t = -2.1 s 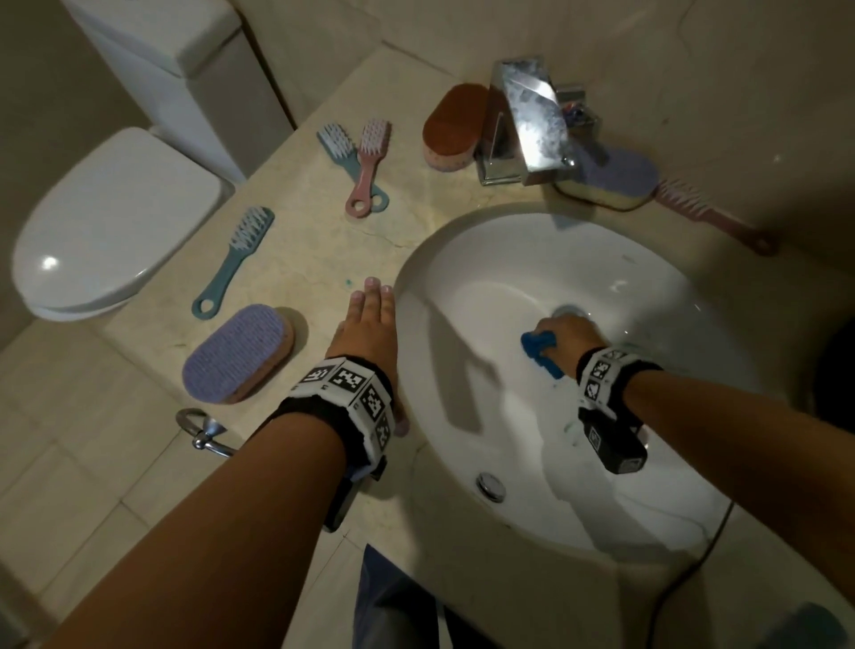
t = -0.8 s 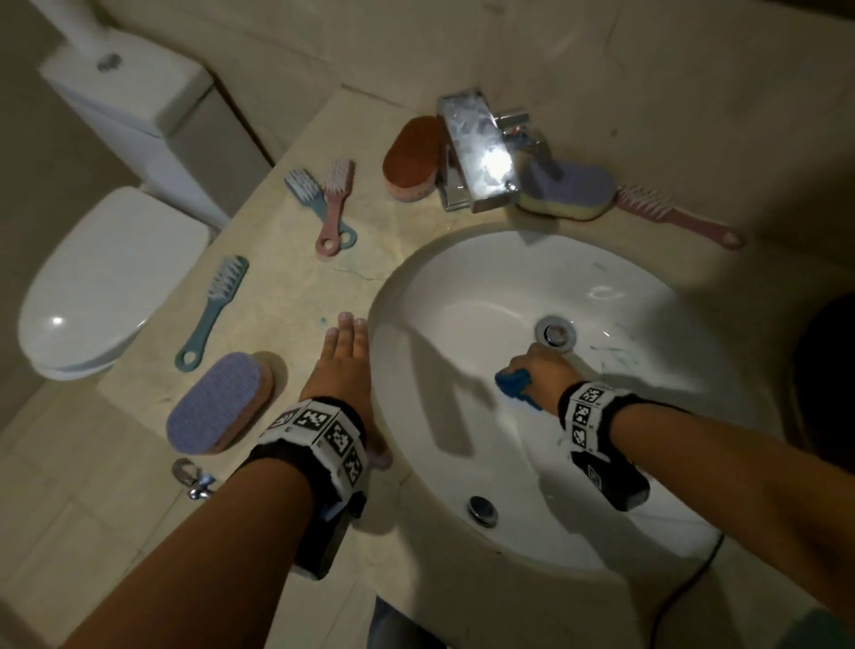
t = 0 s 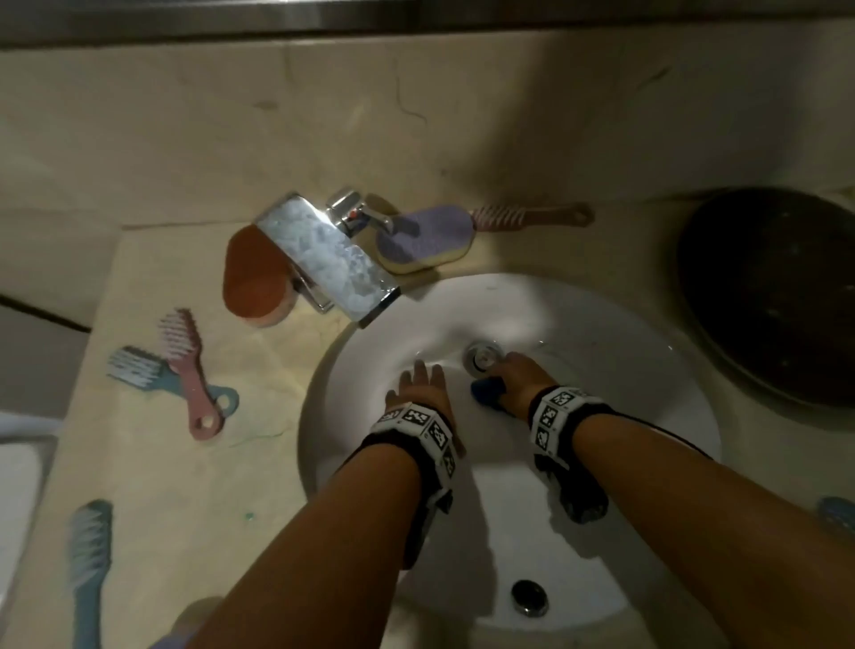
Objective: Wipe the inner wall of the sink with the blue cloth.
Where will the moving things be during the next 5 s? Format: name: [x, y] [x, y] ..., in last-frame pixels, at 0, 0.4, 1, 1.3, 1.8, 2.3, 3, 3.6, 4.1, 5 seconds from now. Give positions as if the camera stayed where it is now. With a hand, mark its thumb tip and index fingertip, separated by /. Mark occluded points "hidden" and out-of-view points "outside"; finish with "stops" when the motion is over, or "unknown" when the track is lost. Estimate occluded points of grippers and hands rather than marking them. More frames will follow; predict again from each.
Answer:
blue cloth: [488, 391] [489, 393] [547, 328] [539, 341] [539, 336] [534, 335] [525, 343] [571, 335] [577, 352] [509, 406]
left hand: [460, 456]/[433, 362] [463, 424]/[457, 347] [463, 413]/[468, 348] [461, 406]/[468, 349] [460, 407]/[468, 349] [464, 404]/[469, 349] [456, 454]/[448, 352] [457, 457]/[448, 351] [457, 455]/[449, 350] [455, 420]/[452, 349]
right hand: [496, 389]/[490, 377] [494, 394]/[489, 370] [554, 346]/[545, 312] [530, 364]/[515, 330] [544, 370]/[522, 342] [537, 364]/[513, 335] [523, 372]/[503, 340] [563, 361]/[558, 349] [573, 383]/[554, 350] [513, 398]/[496, 378]

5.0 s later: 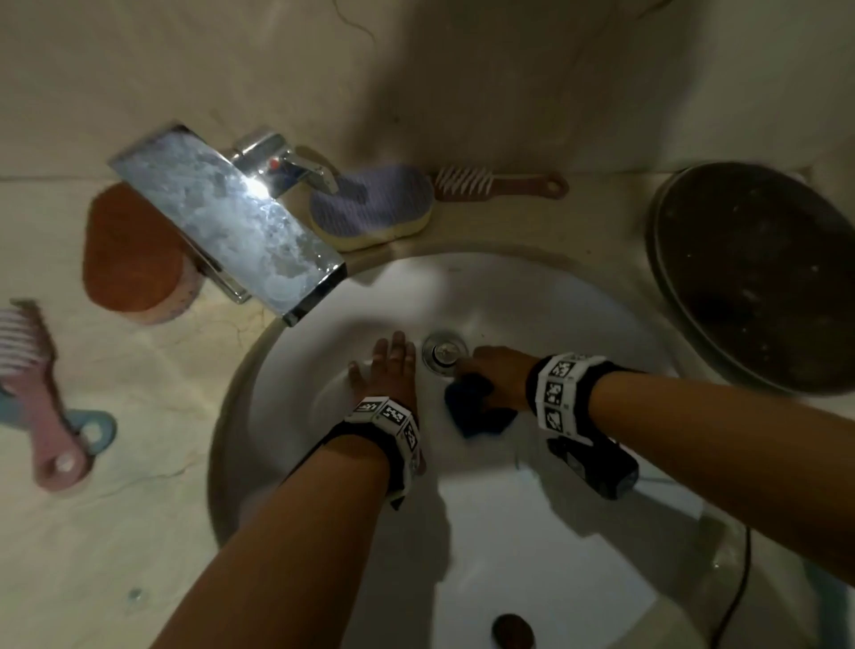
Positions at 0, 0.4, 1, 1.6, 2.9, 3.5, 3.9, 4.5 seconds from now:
blue cloth: [474, 404] [466, 418] [487, 405] [520, 400] [591, 501] [590, 495] [560, 515] [626, 462]
left hand: [414, 425]/[408, 342] [414, 414]/[410, 341] [413, 413]/[411, 340] [506, 421]/[523, 367] [587, 504]/[602, 477] [570, 513]/[600, 479] [547, 527]/[569, 497] [617, 463]/[627, 442]
right hand: [479, 396]/[459, 373] [476, 432]/[446, 400] [495, 407]/[478, 403] [629, 358]/[629, 282] [704, 374]/[670, 300] [703, 385]/[665, 315] stops

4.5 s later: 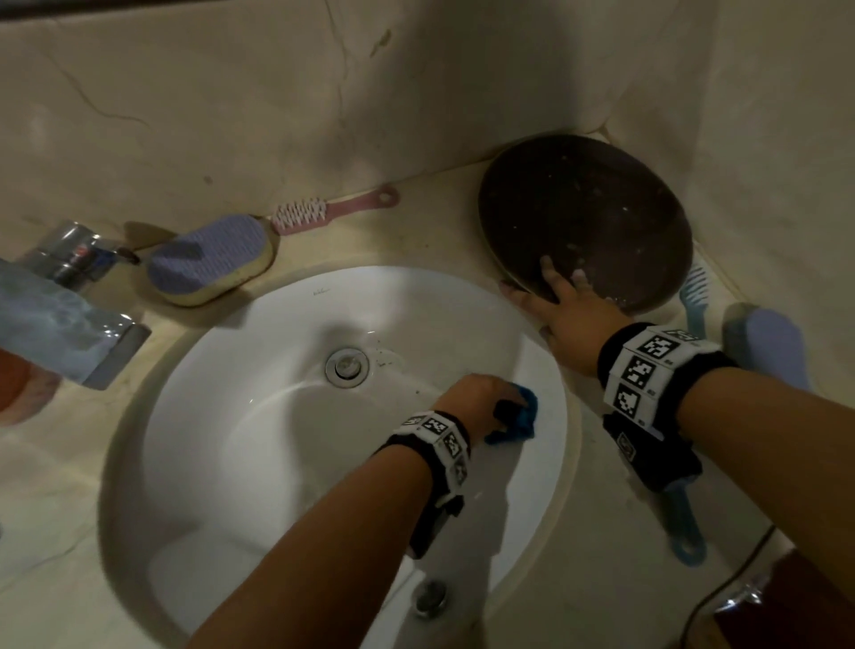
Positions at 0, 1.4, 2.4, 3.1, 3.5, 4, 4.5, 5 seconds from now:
blue cloth: [516, 415] [391, 391] [404, 343] [383, 354] [390, 367] [413, 371] [360, 411] [337, 426]
left hand: [506, 417]/[516, 397] [388, 382]/[377, 368] [337, 479]/[285, 387] [329, 496]/[287, 389] [314, 465]/[287, 386] [314, 461]/[290, 385] [317, 466]/[291, 385] [320, 472]/[292, 386]
right hand: [549, 330]/[503, 281] [468, 335]/[448, 296] [390, 369]/[408, 346] [387, 363]/[385, 337] [403, 374]/[386, 355] [408, 370]/[413, 352] [361, 416]/[348, 406] [321, 418]/[332, 416]

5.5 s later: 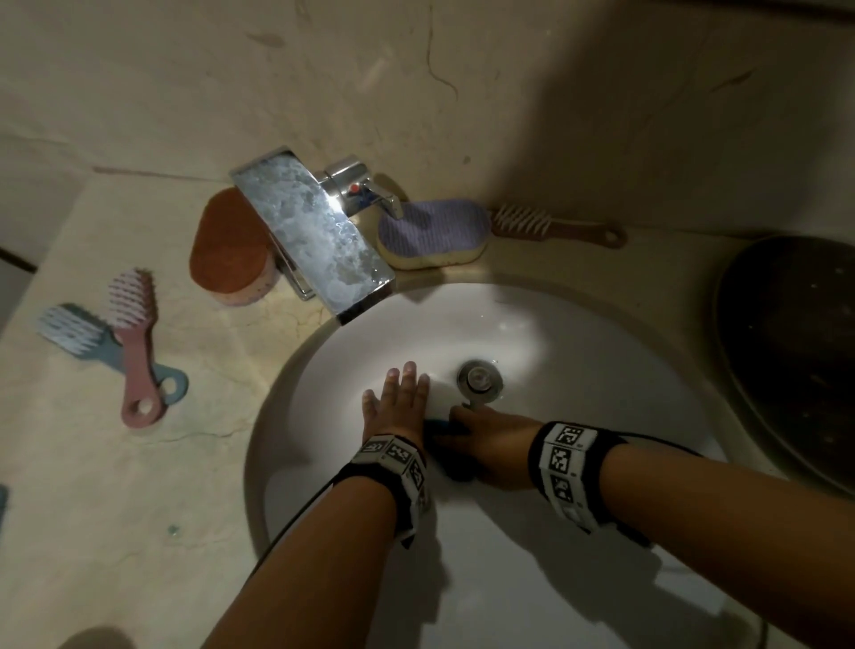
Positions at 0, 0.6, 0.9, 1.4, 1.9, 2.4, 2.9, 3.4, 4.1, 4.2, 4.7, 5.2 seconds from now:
blue cloth: [450, 448] [421, 377] [427, 370] [479, 415] [532, 367] [512, 362] [521, 373] [497, 376] [524, 379] [536, 383] [607, 517] hidden
left hand: [419, 460]/[423, 371] [404, 442]/[405, 375] [405, 451]/[408, 373] [406, 432]/[406, 372] [406, 423]/[408, 372] [406, 427]/[408, 371] [407, 430]/[409, 372] [407, 432]/[411, 370] [426, 470]/[419, 378] [430, 462]/[427, 390] [496, 555]/[473, 439] unknown
right hand: [467, 461]/[438, 434] [433, 411]/[412, 372] [439, 393]/[424, 359] [468, 407]/[476, 402] [528, 374]/[534, 376] [515, 374]/[517, 359] [524, 384]/[521, 367] [501, 391]/[500, 379] [540, 387]/[521, 354] [557, 403]/[536, 364] [686, 525]/[631, 502] unknown

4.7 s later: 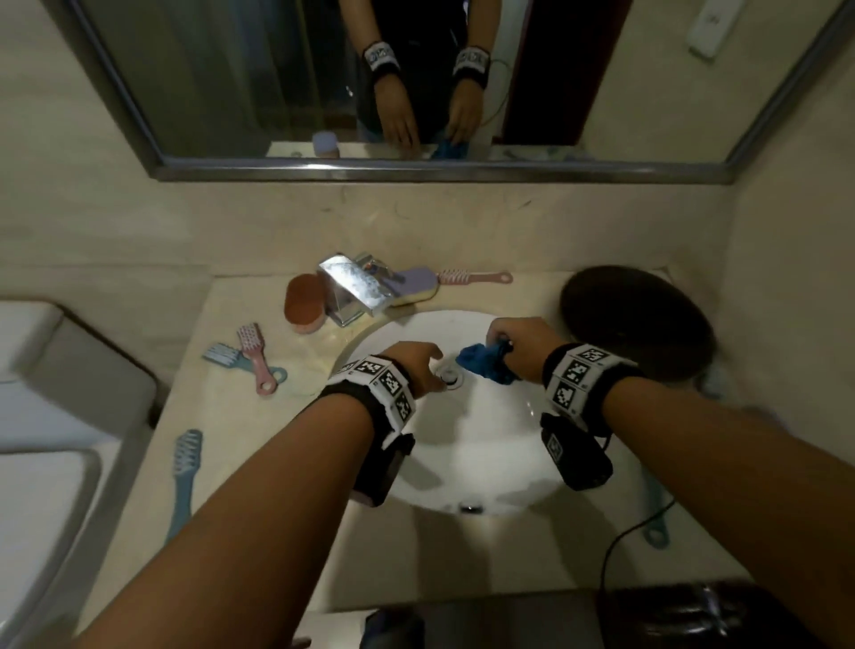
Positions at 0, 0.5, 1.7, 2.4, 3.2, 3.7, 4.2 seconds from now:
blue cloth: [484, 360] [572, 484] outside outside outside outside outside
left hand: [445, 381]/[434, 352] [539, 506]/[506, 438] outside outside outside unknown
right hand: [509, 354]/[490, 353] [603, 457]/[575, 463] outside unknown

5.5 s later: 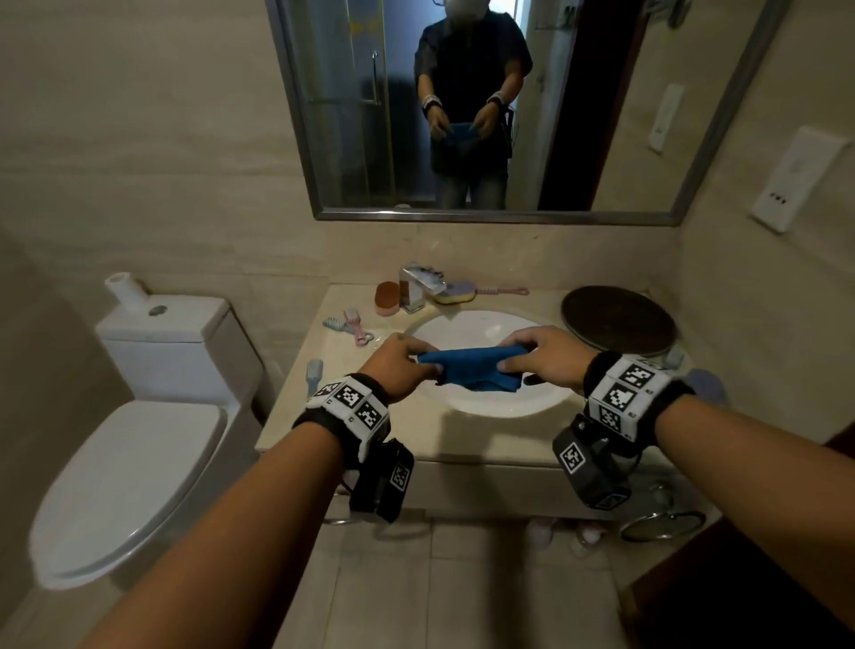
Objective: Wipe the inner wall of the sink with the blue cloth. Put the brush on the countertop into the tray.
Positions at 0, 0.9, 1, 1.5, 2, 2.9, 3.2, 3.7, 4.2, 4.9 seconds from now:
blue cloth: [473, 367] [589, 287] [592, 282] [605, 280] [609, 288] [599, 289] [599, 289] [599, 289] hidden hidden
left hand: [438, 364]/[442, 362] [564, 291]/[563, 272] [567, 285]/[564, 270] [586, 281]/[583, 268] [586, 294]/[595, 280] [554, 262]/[544, 249] [487, 263]/[480, 249] [302, 307]/[292, 286] [282, 339]/[273, 325] [325, 369]/[306, 359]
right hand: [499, 368]/[496, 361] [611, 290]/[610, 276] [615, 284]/[614, 272] [630, 284]/[622, 274] [623, 294]/[621, 288] [601, 259]/[591, 252] [547, 253]/[540, 243] [407, 286]/[402, 272] [361, 302]/[355, 296] [352, 328]/[354, 309]

